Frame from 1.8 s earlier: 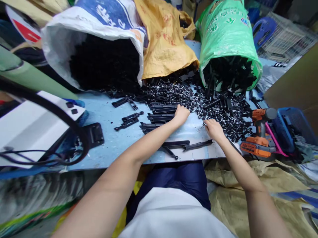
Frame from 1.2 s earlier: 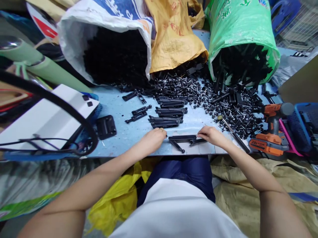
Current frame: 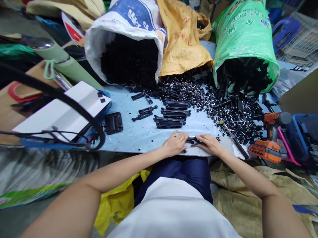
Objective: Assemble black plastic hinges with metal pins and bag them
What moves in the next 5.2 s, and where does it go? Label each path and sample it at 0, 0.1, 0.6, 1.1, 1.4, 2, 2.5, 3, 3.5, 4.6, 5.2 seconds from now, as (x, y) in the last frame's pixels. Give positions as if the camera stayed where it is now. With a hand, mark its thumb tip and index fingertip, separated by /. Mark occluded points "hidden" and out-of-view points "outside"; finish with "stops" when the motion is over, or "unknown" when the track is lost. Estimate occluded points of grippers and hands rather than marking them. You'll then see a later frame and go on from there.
black plastic hinge: (191, 140) (194, 139) (192, 184) (177, 131) (165, 134) stops
black plastic hinge: hidden hidden hidden hidden hidden (205, 117) (201, 133) (190, 135) (188, 139) (182, 138) (184, 146)
long black plastic hinge arm: hidden hidden hidden hidden hidden hidden hidden hidden hidden (214, 125) (190, 149)
left hand: (186, 144)/(187, 135) (191, 142)/(189, 134) (175, 174)/(190, 169) (175, 137)/(177, 128) (159, 110)/(159, 102) (146, 93)/(143, 91) (179, 143)/(181, 139) (185, 138)/(188, 132) (183, 139)/(186, 132) (178, 139)/(183, 136) (190, 154)/(186, 142)
right hand: (197, 145)/(197, 137) (199, 144)/(204, 138) (199, 162)/(186, 159) (196, 89)/(196, 85) (198, 72)/(201, 68) (216, 123)/(211, 118) (202, 138)/(202, 130) (191, 140)/(186, 130) (187, 145)/(185, 131) (211, 120)/(209, 118) (189, 152)/(193, 149)

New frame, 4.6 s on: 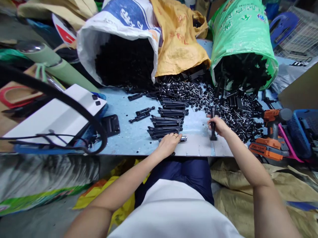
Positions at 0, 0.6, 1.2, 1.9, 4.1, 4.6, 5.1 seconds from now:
black plastic hinge: (181, 139) (183, 146) (191, 144) stops
long black plastic hinge arm: (213, 124) (190, 150) (200, 150) (205, 151) stops
left hand: (176, 140)/(181, 136) (189, 155)/(185, 142) (201, 133)/(202, 126) (193, 132)/(193, 127) (258, 209)/(246, 190) (200, 136)/(199, 136) (188, 129)/(189, 129)
right hand: (209, 119)/(208, 117) (188, 153)/(193, 149) (201, 152)/(203, 148) (205, 113)/(204, 113) (203, 110)/(202, 109) (203, 112)/(202, 111) (204, 114)/(201, 114)

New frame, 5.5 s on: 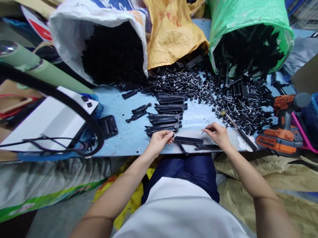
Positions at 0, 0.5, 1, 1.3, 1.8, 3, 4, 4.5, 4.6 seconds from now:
black plastic hinge: (189, 140) (189, 140) (189, 143) (189, 143) (199, 145) (169, 142) (186, 147) (172, 191) (174, 214)
long black plastic hinge arm: (208, 147) (208, 147) (208, 147) (208, 147) (208, 147) (208, 147) (198, 150) (192, 182) (195, 195)
left hand: (177, 135)/(174, 135) (176, 136)/(174, 135) (178, 139)/(177, 138) (179, 137)/(177, 135) (199, 151)/(197, 138) (179, 149)/(177, 152) (187, 150)/(184, 143) (171, 166)/(170, 169) (162, 183)/(168, 183)
right hand: (203, 129)/(206, 130) (204, 138)/(207, 140) (203, 141)/(204, 143) (203, 147)/(199, 143) (205, 146)/(201, 137) (171, 149)/(166, 138) (197, 154)/(207, 145) (191, 199)/(199, 173) (191, 217)/(195, 184)

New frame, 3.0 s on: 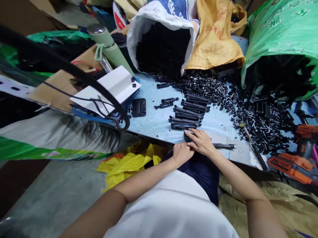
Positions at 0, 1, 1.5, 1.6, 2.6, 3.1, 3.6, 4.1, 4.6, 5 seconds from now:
orange cordless drill: (301, 155) (301, 155) (301, 155) (301, 155) (301, 155) (301, 155) (301, 155) (301, 155) (304, 156) (278, 133)
black plastic hinge: (189, 137) (205, 145) (199, 175) (202, 193) (193, 156) (196, 151) (197, 198) (195, 151) (181, 134) (181, 134)
long black plastic hinge arm: (224, 145) (213, 152) (206, 176) (206, 189) (223, 157) (203, 157) (204, 194) hidden hidden hidden
left hand: (193, 146)/(189, 149) (203, 149)/(199, 143) (195, 156)/(188, 160) (191, 165)/(187, 169) (186, 140)/(183, 142) (195, 143)/(184, 146) (183, 169)/(183, 176) (192, 156)/(196, 144) (206, 117)/(201, 107) (207, 108)/(198, 99)
right hand: (188, 144)/(186, 132) (210, 155)/(220, 151) (205, 190)/(212, 172) (202, 206)/(206, 180) (185, 159)/(194, 148) (204, 161)/(215, 156) (212, 202)/(206, 182) (228, 139)/(232, 132) (296, 134)/(304, 144) unknown

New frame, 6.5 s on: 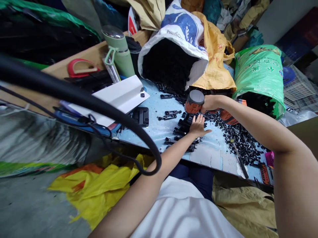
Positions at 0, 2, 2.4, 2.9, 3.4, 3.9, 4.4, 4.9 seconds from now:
orange cordless drill: (211, 106) (204, 148) (236, 148) (235, 148) (237, 150) (240, 140) (234, 112) (231, 114)
right hand: (203, 114)/(203, 114) (198, 159)/(200, 155) (226, 150)/(226, 145) (228, 143)/(228, 141) (230, 147)/(231, 146) (228, 139)/(229, 134) (220, 116)/(226, 117) (220, 120)/(225, 120)

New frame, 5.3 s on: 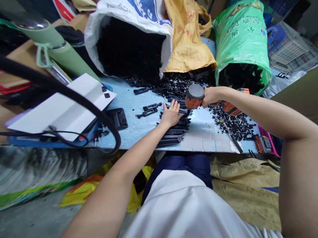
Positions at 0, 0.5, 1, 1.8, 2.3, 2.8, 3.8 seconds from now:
orange cordless drill: (210, 98) (213, 106) (210, 110) (200, 125) (251, 134) (252, 131) (258, 135)
bunch of black plastic hinges: (177, 124) (177, 124) (177, 124) (177, 124) (177, 124) (177, 124) (172, 119)
left hand: (182, 112)/(180, 103) (186, 133)/(180, 121) (184, 142)/(181, 125) (179, 143)/(177, 131) (179, 146)/(180, 140) (178, 147)/(180, 141) (166, 149)/(168, 153)
right hand: (201, 109)/(204, 106) (204, 119)/(206, 117) (202, 124)/(203, 121) (198, 143)/(197, 140) (251, 133)/(251, 131) (253, 126)/(255, 129) (183, 115)/(178, 103)

